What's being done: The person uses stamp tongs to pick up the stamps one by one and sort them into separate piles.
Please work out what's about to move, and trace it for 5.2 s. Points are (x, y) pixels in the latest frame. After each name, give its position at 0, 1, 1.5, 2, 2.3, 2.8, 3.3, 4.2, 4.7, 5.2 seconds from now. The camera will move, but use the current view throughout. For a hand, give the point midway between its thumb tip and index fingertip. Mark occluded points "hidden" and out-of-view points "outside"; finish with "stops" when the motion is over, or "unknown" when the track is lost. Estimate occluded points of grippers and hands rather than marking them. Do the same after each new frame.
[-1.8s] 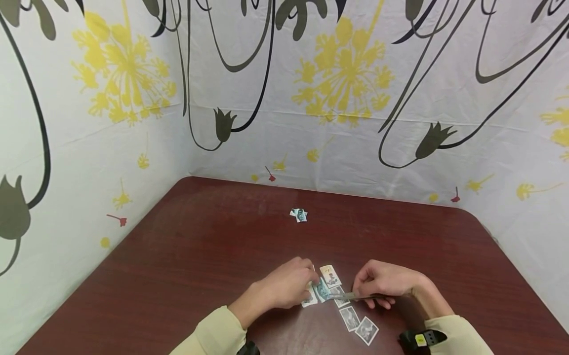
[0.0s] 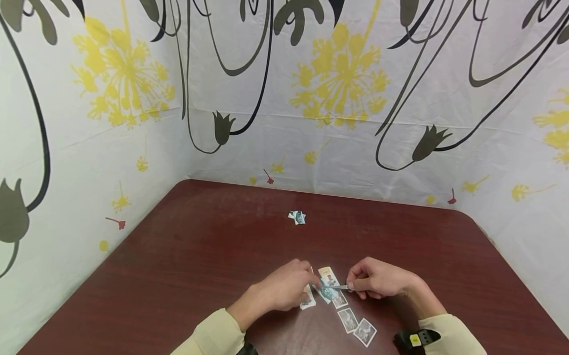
metal stamp tongs: (349, 287) (355, 274) (353, 265) (349, 256) (347, 250) (343, 243) (338, 234) (328, 228) (324, 223) (321, 223)
teal stamp: (327, 292) (329, 272) (329, 260) (325, 251) (324, 244) (321, 236) (318, 227) (309, 220) (306, 216) (304, 215)
yellow and white stamp: hidden (304, 273) (307, 274) (311, 275) (313, 276) stops
left hand: (318, 294) (305, 282) (305, 287) (309, 288) (314, 290) (310, 289) (311, 294) stops
right hand: (356, 291) (360, 278) (359, 268) (354, 259) (351, 253) (347, 246) (341, 236) (331, 229) (328, 226) (325, 224)

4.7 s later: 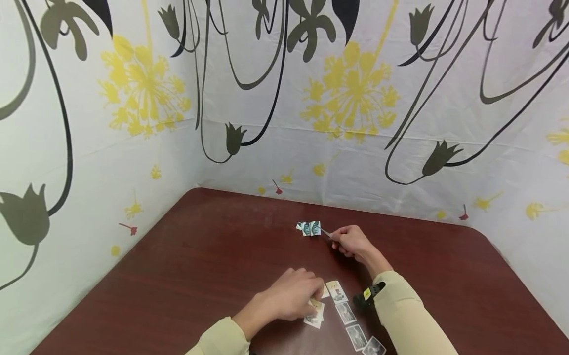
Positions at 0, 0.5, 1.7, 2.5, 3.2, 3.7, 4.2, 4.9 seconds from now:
metal stamp tongs: (332, 236) (329, 235) (336, 240) (347, 258) (350, 277) (356, 298) (351, 309) (348, 312)
right hand: (336, 239) (333, 237) (342, 243) (353, 262) (357, 280) (363, 302) (362, 312) (357, 314)

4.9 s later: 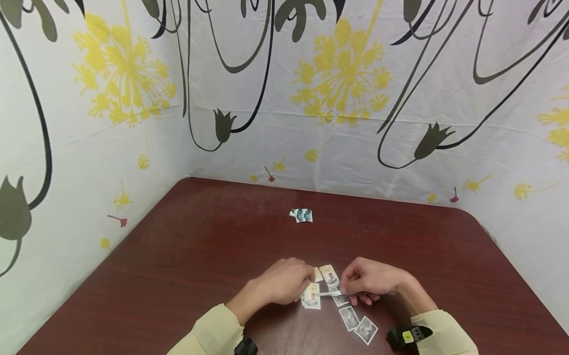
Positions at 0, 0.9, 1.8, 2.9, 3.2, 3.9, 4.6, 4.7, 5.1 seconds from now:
metal stamp tongs: (340, 294) (339, 294) (349, 285) (344, 286) (343, 288) (343, 287) (351, 280) (352, 279) (355, 267)
yellow and white stamp: (312, 295) (312, 295) (320, 287) (314, 291) (314, 293) (317, 289) (326, 281) (326, 279) (328, 263)
right hand: (350, 295) (347, 295) (357, 288) (352, 289) (351, 291) (350, 291) (358, 284) (359, 283) (360, 271)

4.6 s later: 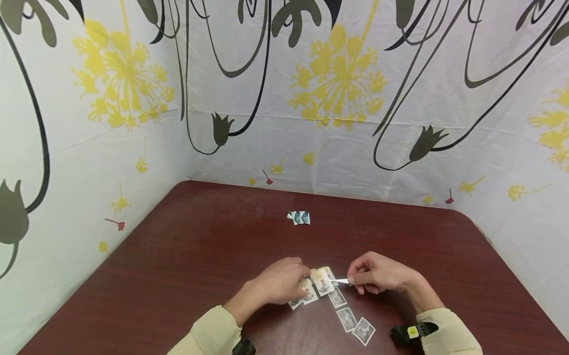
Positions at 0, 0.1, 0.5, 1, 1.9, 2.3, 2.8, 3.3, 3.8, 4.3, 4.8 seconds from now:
metal stamp tongs: (349, 281) (350, 280) (352, 268) (354, 260) (352, 244) (352, 242) (350, 237) (347, 234) stops
yellow and white stamp: (324, 282) (324, 280) (325, 264) (329, 252) (330, 234) (330, 234) (330, 227) (329, 223) stops
right hand: (356, 285) (357, 284) (357, 272) (360, 263) (358, 247) (357, 245) (354, 239) (350, 235) stops

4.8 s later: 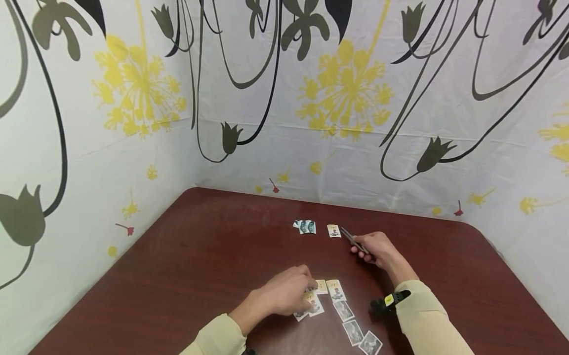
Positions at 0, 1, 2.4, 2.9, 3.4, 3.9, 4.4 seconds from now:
metal stamp tongs: (353, 241) (356, 268) (367, 289) (365, 291) (366, 297) stops
right hand: (358, 242) (363, 268) (377, 291) (377, 292) (377, 298) stops

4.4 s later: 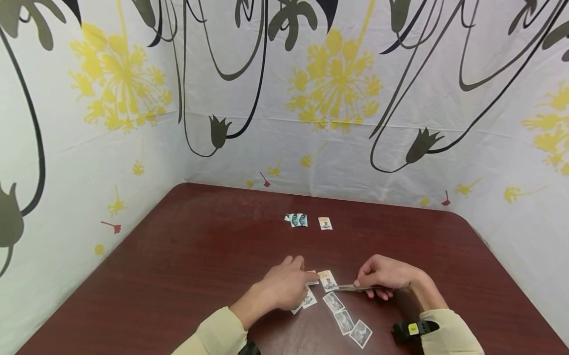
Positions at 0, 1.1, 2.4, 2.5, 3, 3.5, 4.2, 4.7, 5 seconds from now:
metal stamp tongs: (357, 288) (358, 279) stops
right hand: (366, 290) (366, 281) stops

